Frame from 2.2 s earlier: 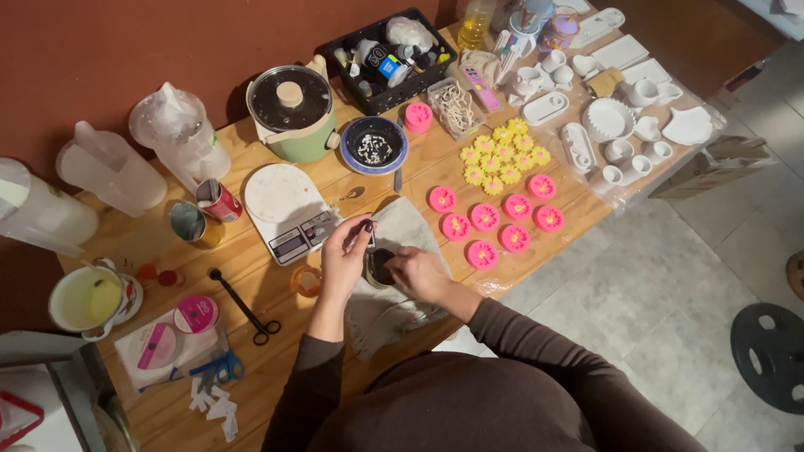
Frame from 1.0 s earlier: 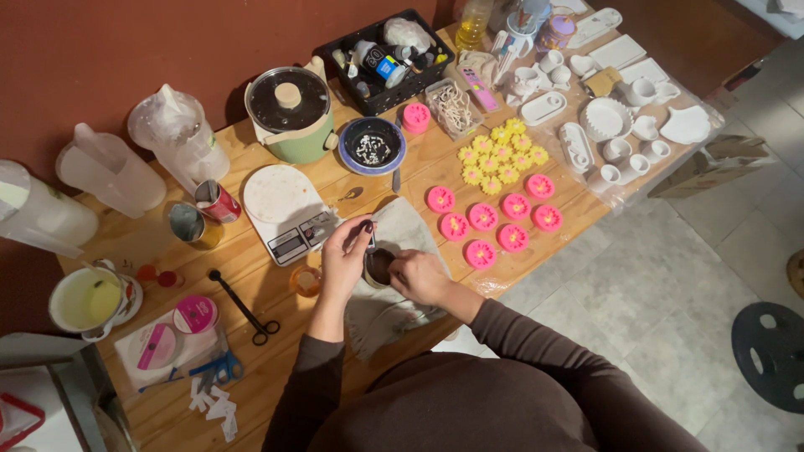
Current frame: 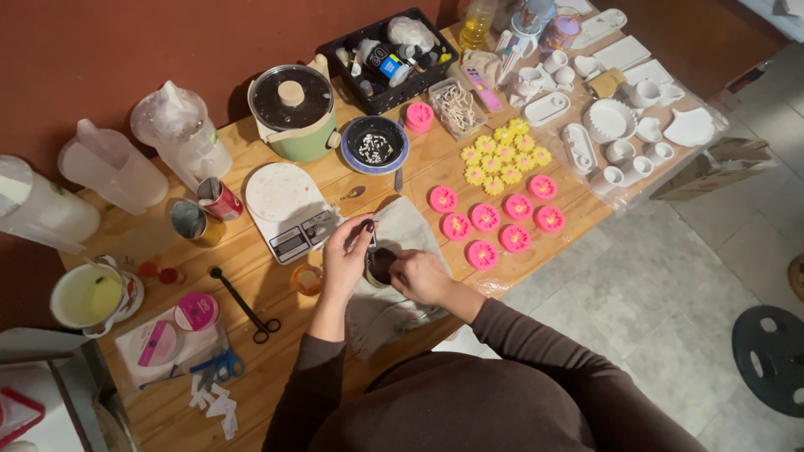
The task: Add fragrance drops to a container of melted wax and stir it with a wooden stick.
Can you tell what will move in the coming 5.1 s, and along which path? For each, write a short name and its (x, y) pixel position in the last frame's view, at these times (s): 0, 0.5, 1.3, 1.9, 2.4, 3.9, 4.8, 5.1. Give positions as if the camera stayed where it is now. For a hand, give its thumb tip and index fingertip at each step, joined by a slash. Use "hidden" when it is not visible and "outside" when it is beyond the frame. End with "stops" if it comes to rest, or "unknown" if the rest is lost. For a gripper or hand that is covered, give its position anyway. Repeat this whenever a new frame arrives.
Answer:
left hand: (370, 227)/(372, 217) (370, 228)/(371, 218) (370, 229)/(372, 218) (365, 233)/(365, 221) (363, 234)/(363, 221) (358, 234)/(356, 223) stops
right hand: (396, 279)/(395, 275) (396, 280)/(396, 275) (390, 273)/(385, 266) (404, 264)/(399, 257) (399, 269)/(393, 260) (401, 281)/(390, 268) (394, 273)/(387, 267) (400, 270)/(392, 261)

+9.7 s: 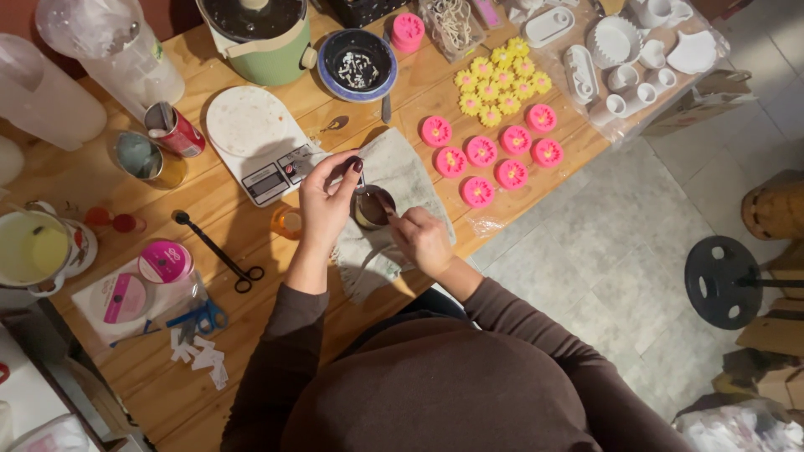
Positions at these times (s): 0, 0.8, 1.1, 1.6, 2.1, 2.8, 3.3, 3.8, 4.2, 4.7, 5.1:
wooden stirring stick: (388, 210) (391, 207) (389, 199) (372, 208) (384, 221) (386, 216) (389, 208) (388, 208) stops
right hand: (394, 228)/(393, 221) (395, 228)/(396, 223) (396, 211)/(390, 203) (368, 196)/(375, 193) (390, 236)/(390, 233) (395, 231)/(392, 224) (398, 230)/(398, 223) (398, 229)/(398, 224) (397, 224)/(398, 220) (397, 227)/(398, 223) (392, 223)/(392, 219)

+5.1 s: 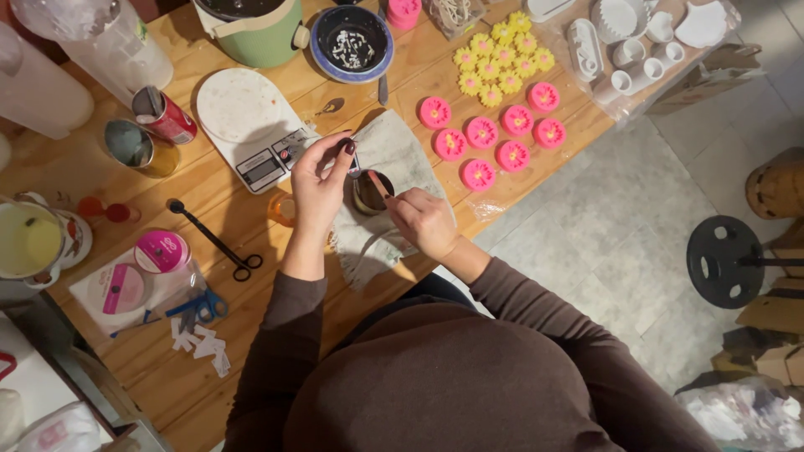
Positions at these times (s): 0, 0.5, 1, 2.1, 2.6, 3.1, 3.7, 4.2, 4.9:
wooden stirring stick: (381, 187) (380, 187) (377, 186) (395, 197) (386, 199) (385, 190) stops
right hand: (390, 207)/(389, 202) (390, 208)/(386, 201) (387, 207)/(383, 200) (393, 207)/(402, 207) (390, 210)/(394, 207) (393, 212)/(400, 218) (393, 210)/(401, 215) (393, 208)/(401, 214) (393, 208)/(396, 206)

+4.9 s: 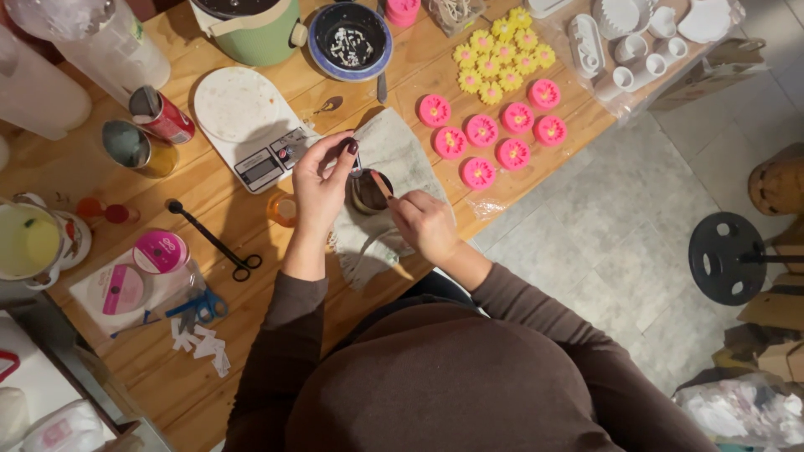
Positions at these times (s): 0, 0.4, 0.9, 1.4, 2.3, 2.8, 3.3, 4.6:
wooden stirring stick: (383, 188) (382, 188) (379, 188) (383, 187) (382, 188) (365, 180) hidden (373, 186)
right hand: (392, 207)/(395, 205) (392, 209)/(395, 206) (390, 209)/(390, 204) (391, 209)/(393, 205) (389, 207)/(392, 205) (382, 180)/(377, 173) (370, 183)/(373, 178) (381, 177)/(378, 173)

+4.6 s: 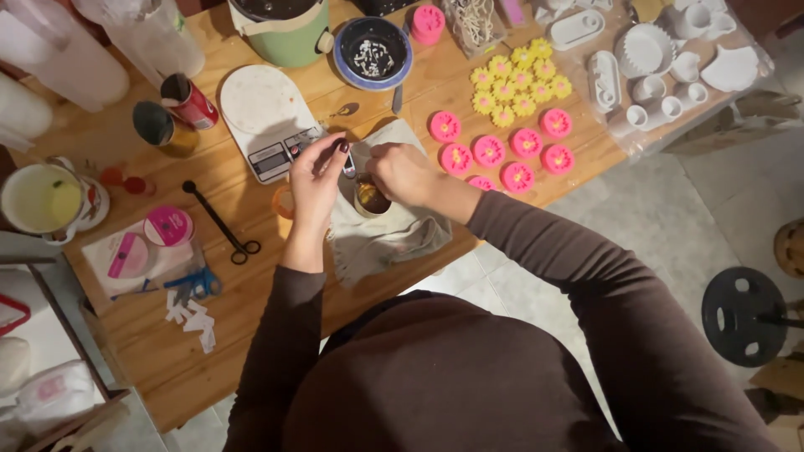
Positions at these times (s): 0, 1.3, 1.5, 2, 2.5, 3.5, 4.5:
right hand: (379, 180)/(377, 176) (387, 203)/(384, 196) (383, 200)/(378, 194) (381, 198)/(378, 192) (382, 196)/(378, 191) (381, 200)/(378, 193) (384, 206)/(382, 198)

